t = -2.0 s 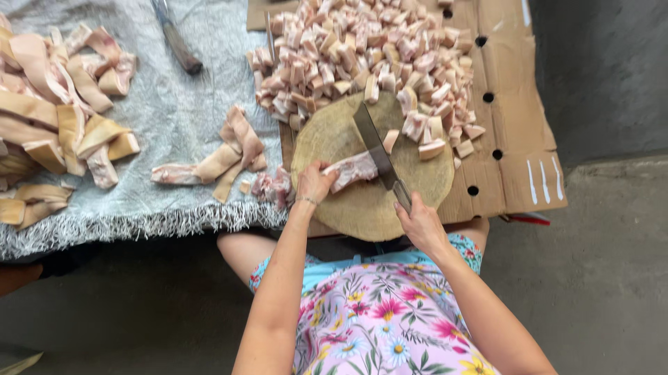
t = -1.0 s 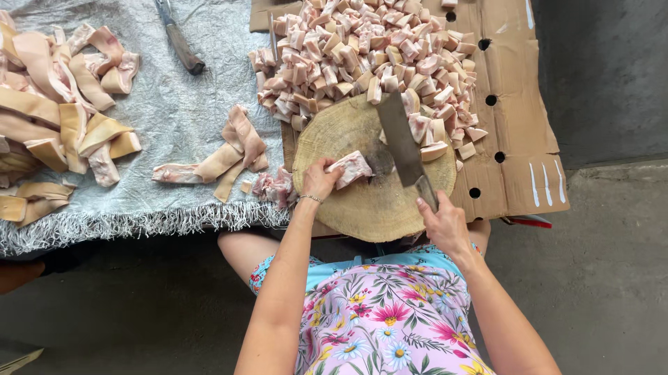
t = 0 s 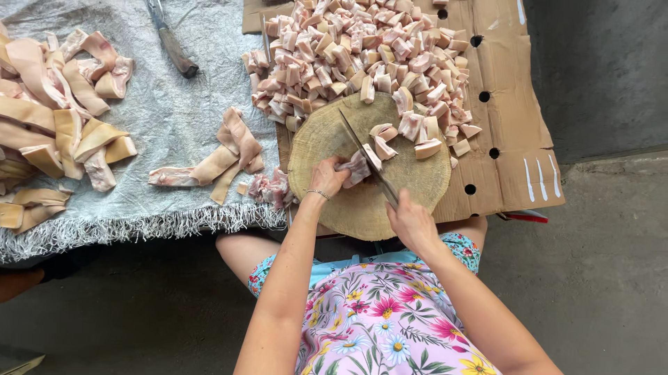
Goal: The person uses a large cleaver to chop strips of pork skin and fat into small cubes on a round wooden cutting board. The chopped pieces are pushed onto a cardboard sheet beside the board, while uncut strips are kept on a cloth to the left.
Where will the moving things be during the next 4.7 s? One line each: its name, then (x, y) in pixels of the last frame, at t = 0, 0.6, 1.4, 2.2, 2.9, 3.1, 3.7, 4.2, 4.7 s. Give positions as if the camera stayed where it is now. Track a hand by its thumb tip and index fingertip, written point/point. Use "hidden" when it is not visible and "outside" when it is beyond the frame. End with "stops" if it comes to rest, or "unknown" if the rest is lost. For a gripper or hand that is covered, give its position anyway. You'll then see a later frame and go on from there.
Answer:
large cleaver: (368, 158) (377, 156) (373, 162) (441, 83) (350, 119) (369, 130) (370, 133) (349, 140) (374, 187)
left hand: (347, 170)/(346, 160) (340, 170)/(335, 161) (354, 162)/(347, 158) (344, 153)/(336, 144) (351, 167)/(351, 159) (353, 164)/(349, 155) (332, 159)/(326, 150) (348, 169)/(345, 161) (343, 165)/(339, 162)
right hand: (388, 205)/(402, 196) (398, 205)/(410, 198) (388, 213)/(404, 200) (421, 191)/(438, 180) (367, 164)/(382, 158) (386, 179)/(396, 174) (383, 204)/(398, 197) (368, 187)/(380, 175) (396, 237)/(411, 232)

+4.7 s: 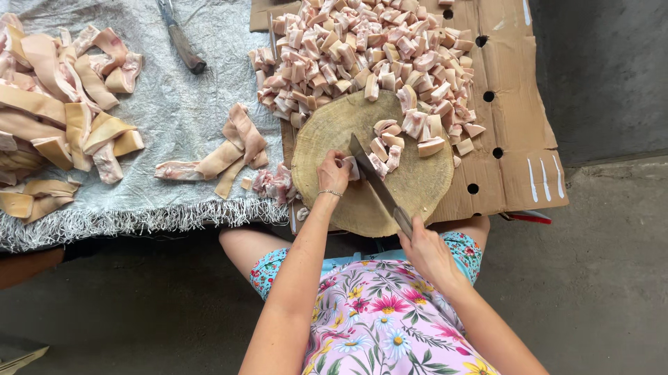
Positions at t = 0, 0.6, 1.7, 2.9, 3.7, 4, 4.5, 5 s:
large cleaver: (378, 183) (419, 136) (410, 133) (402, 133) (394, 143) (409, 85) (395, 132) (374, 152)
short pork skin strip: (351, 168) (383, 146) hidden hidden hidden hidden hidden hidden
long pork skin strip: (246, 132) (246, 132) (223, 121) (363, 159) (350, 165) (355, 162) (352, 167) (350, 172)
left hand: (347, 162)/(343, 158) (377, 143)/(367, 122) (222, 121)/(219, 118) (342, 170)/(332, 162) (329, 175)/(322, 165) (338, 177)/(330, 169) stops
right hand: (400, 234)/(415, 229) (430, 204)/(443, 198) (421, 181)/(436, 175) (415, 183)/(429, 182) (415, 190)/(428, 187) (411, 178)/(424, 175) (411, 188)/(423, 187) (396, 206)/(408, 201)

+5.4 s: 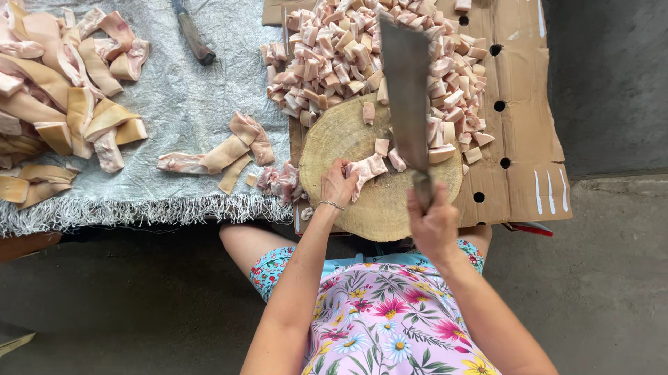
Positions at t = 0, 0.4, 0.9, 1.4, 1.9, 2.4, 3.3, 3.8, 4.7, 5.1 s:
large cleaver: (408, 106) (386, 160) (405, 104) (384, 175) (357, 127) (397, 166) (371, 171) (375, 104) (368, 185) (441, 138)
long pork skin strip: (365, 170) (357, 172) (363, 170) (358, 176) (365, 172) (353, 165) (355, 170) (356, 165) (339, 169) hidden
left hand: (356, 172)/(349, 165) (349, 171)/(340, 166) (356, 169)/(349, 166) (336, 162)/(333, 160) (367, 182)/(360, 167) (351, 166)/(345, 149) (339, 164)/(337, 160) (345, 166)/(340, 163) (331, 164)/(328, 162) (368, 143)/(373, 131)
right hand: (407, 195)/(421, 189) (407, 209)/(419, 210) (403, 195)/(414, 185) (402, 225)/(416, 225) (376, 175)/(390, 169) (414, 216)/(425, 208) (390, 221)/(405, 214) (398, 192)/(412, 180) (392, 233)/(405, 226) (448, 202)/(457, 201)

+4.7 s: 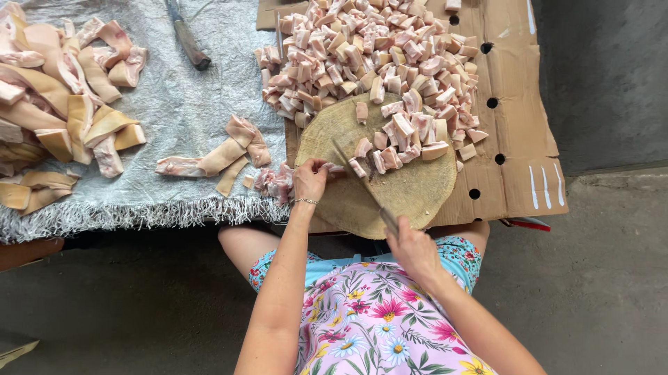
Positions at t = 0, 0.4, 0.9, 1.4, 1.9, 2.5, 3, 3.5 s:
large cleaver: (364, 184) (434, 135) (440, 141) (431, 23) (436, 146) (424, 90) (435, 32) (424, 135)
handful of pork cubes: (397, 141) (395, 140) (414, 116) (385, 4) hidden hidden hidden hidden
left hand: (327, 165)/(324, 163) (362, 142)/(367, 130) (406, 157)/(381, 116) (373, 45)/(358, 7) (364, 122)/(365, 114) (278, 105)/(276, 93) (194, 141)/(192, 137) (245, 133)/(241, 119)
right hand: (389, 231)/(402, 224) (442, 198)/(452, 197) (428, 193)/(440, 197) (425, 87)/(430, 93) (442, 199)/(453, 191) (439, 141)/(450, 139) (440, 96)/(453, 91) (432, 185)/(440, 187)

